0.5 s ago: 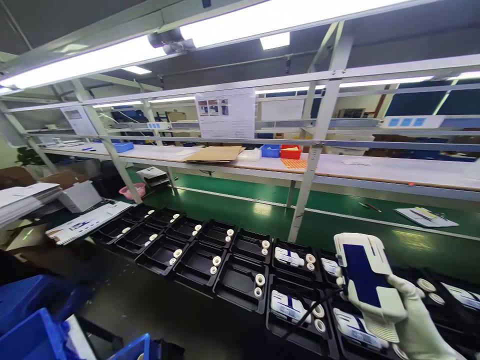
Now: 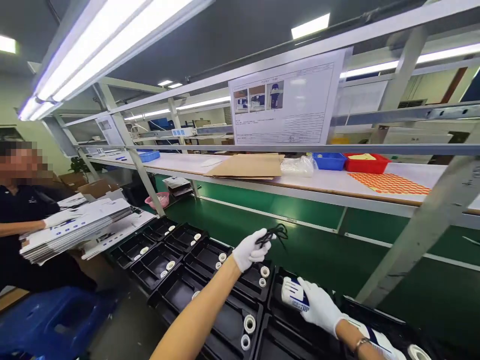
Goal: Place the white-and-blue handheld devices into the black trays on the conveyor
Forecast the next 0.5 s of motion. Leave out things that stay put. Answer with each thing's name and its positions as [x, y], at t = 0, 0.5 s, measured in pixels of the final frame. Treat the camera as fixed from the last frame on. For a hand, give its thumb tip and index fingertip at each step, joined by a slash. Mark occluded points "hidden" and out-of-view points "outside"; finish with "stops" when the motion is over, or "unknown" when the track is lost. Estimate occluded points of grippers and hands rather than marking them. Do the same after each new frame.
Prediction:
white-and-blue handheld device with black cord: [301, 298] [288, 285]
left hand: [264, 232]/[274, 241] [291, 231]/[286, 242]
right hand: [308, 311]/[299, 281] [292, 262]/[296, 262]

